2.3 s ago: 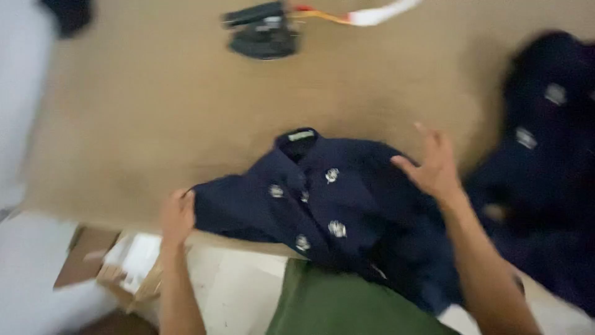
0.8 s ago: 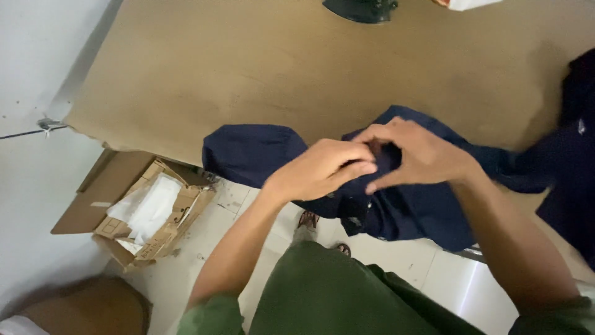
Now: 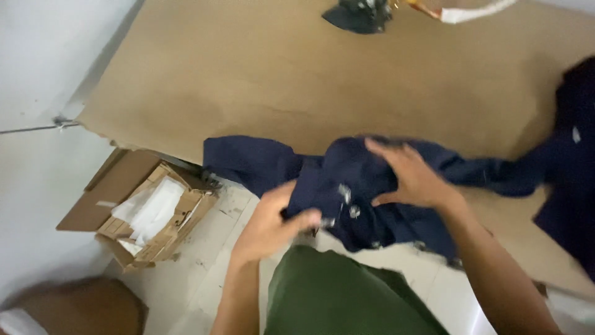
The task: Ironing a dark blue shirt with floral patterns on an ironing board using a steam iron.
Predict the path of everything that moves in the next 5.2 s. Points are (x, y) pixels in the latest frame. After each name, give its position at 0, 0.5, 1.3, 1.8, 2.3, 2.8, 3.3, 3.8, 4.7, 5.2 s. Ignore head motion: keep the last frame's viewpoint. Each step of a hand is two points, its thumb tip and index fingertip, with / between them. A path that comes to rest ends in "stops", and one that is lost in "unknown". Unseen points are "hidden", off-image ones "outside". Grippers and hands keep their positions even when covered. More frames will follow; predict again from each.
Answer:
dark blue floral shirt: (358, 195) (327, 209) (233, 166) (251, 154) (287, 129) (265, 117) (263, 119) (274, 122) (259, 112) (259, 115)
left hand: (322, 220)/(322, 201) (220, 253)/(226, 255) (183, 125)/(177, 130) (191, 112)/(180, 126) (240, 73)/(236, 81) (221, 65)/(205, 78) (226, 70)/(220, 84) (268, 75)/(253, 61) (314, 103)/(307, 86) (321, 100)/(307, 82)
right hand: (387, 194)/(372, 149) (392, 223)/(388, 207) (415, 136)/(420, 119) (437, 153)/(448, 163) (493, 183)/(498, 167) (431, 118)/(439, 132) (449, 110)/(451, 124) (445, 110)/(456, 113) (450, 103)/(458, 119) (450, 102)/(453, 115)

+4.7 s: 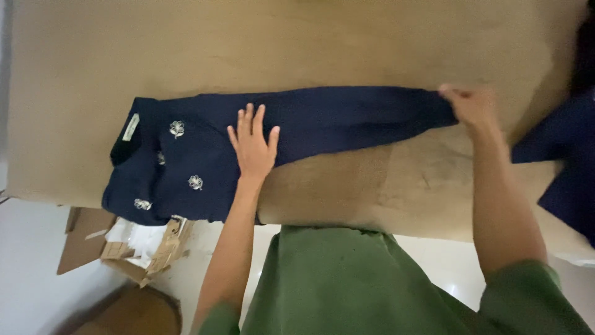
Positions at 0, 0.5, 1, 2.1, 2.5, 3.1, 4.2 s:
dark blue floral shirt: (212, 154) (215, 154) (219, 154) (222, 154) (227, 148) (215, 150) (203, 153)
black steam iron: outside outside outside (414, 31) (434, 99) (440, 97) (321, 162)
left hand: (275, 129)/(261, 108) (282, 122)/(261, 100) (318, 117)/(302, 87) (360, 117)/(342, 82) (356, 115)/(338, 83) (247, 181)/(255, 158) (249, 186)/(248, 154)
right hand: (442, 90)/(452, 104) (442, 83)/(446, 99) (440, 80)/(452, 91) (415, 10)/(436, 18) (426, 69)/(445, 80) (429, 69)/(459, 73) (291, 175)/(311, 162)

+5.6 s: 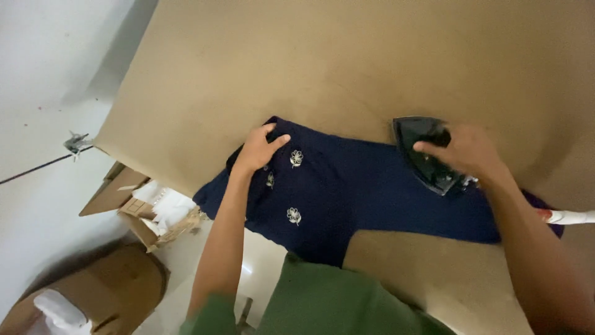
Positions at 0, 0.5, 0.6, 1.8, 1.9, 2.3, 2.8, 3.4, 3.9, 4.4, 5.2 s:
dark blue floral shirt: (321, 191) (315, 190) (316, 195) (332, 198) (332, 198) (335, 200) (456, 228) (386, 224) (465, 333) outside (464, 270)
black steam iron: (432, 154) (363, 160) (349, 162) (405, 163) (415, 175) (480, 232) (580, 195) (584, 149) stops
left hand: (289, 138)/(282, 130) (284, 131)/(275, 126) (285, 138)/(275, 126) (269, 153)/(261, 136) (225, 173)/(217, 162) (247, 182)/(234, 182) (453, 174)/(439, 175) (347, 232)/(328, 207) (333, 319)/(349, 311) (248, 247)/(251, 210) (486, 203)/(467, 190)
right hand: (414, 150)/(434, 147) (339, 161)/(363, 161) (325, 158)/(350, 160) (382, 148)/(408, 157) (387, 165)/(416, 172) (457, 210)/(484, 222) (573, 165)/outside (442, 162)/(459, 173) outside unknown

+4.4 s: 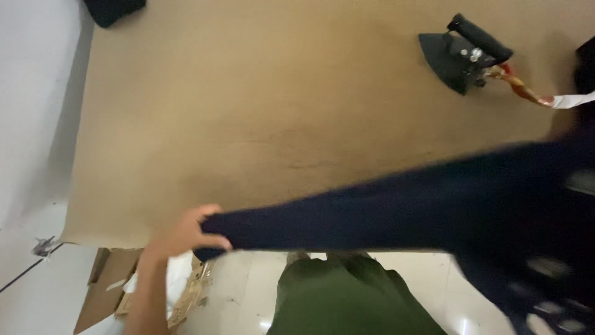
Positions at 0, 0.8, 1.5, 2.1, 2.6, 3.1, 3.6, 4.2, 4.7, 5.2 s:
dark blue floral shirt: (502, 214) (435, 188) (444, 174) (429, 188) (431, 160) (431, 174) (413, 184) (402, 194) (400, 189) (374, 185)
black steam iron: (462, 56) (462, 56) (462, 56) (422, 126) (411, 93) (410, 60) (410, 58) (410, 58) (402, 63) (306, 200)
left hand: (235, 244)/(227, 215) (412, 122)/(396, 120) (396, 115)/(384, 121) (387, 110)/(382, 112) (201, 164)/(191, 165) (196, 187)/(188, 198) (190, 190)/(185, 184) (198, 198)/(189, 185) (202, 197)/(180, 187) (198, 207)/(182, 183)

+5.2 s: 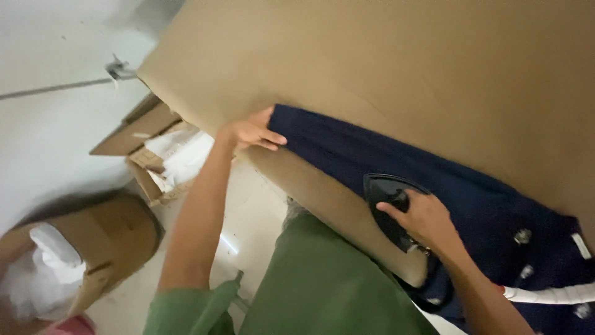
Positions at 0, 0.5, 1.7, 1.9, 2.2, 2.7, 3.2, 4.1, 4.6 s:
dark blue floral shirt: (483, 247) (447, 212) (486, 266) (486, 266) (486, 266) (486, 266) (513, 281) (491, 266) (508, 283)
black steam iron: (398, 209) (329, 167) (301, 135) (340, 175) (379, 187) (406, 155) (445, 173) (516, 127) (525, 256)
left hand: (293, 144)/(281, 106) (269, 136)/(273, 107) (298, 65)/(306, 80) (353, 105)/(355, 105) (382, 142)/(381, 136) (386, 114)/(381, 112) (319, 111)/(311, 107) (349, 122)/(343, 109) (508, 194)/(499, 186)
right hand: (375, 207)/(403, 198) (306, 169)/(335, 161) (254, 122)/(272, 128) (297, 169)/(322, 170) (351, 189)/(374, 177) (383, 141)/(400, 147) (429, 159)/(442, 168) (536, 108)/(546, 115) (558, 243)/(559, 251)

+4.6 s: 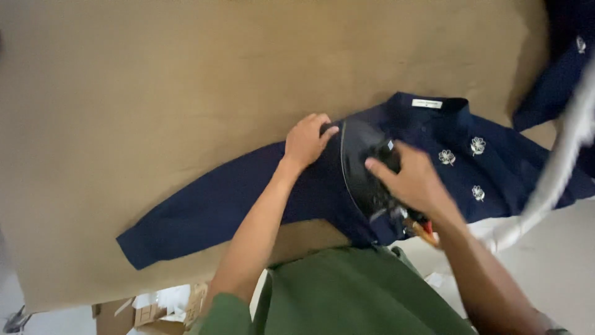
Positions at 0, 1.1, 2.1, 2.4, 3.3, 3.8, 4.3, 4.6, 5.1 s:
dark blue floral shirt: (428, 172) (409, 173) (354, 235) (316, 114) (305, 117) (310, 112) (307, 99) (304, 95) (300, 79)
black steam iron: (377, 175) (430, 54) outside stops
left hand: (336, 131)/(329, 128) (319, 135)/(308, 136) (169, 260)/(156, 267) (123, 51)/(116, 68) (167, 166)/(137, 159) (204, 199)/(193, 196) (217, 134)/(200, 118) (264, 46)/(262, 28) (265, 34)/(256, 28)
right hand: (363, 162)/(383, 156) (419, 24)/(453, 49) (590, 193)/outside outside (489, 92)/(497, 75) (475, 110)/(491, 105) (424, 79)/(440, 68) (305, 21)/(296, 3) (303, 15)/(303, 13)

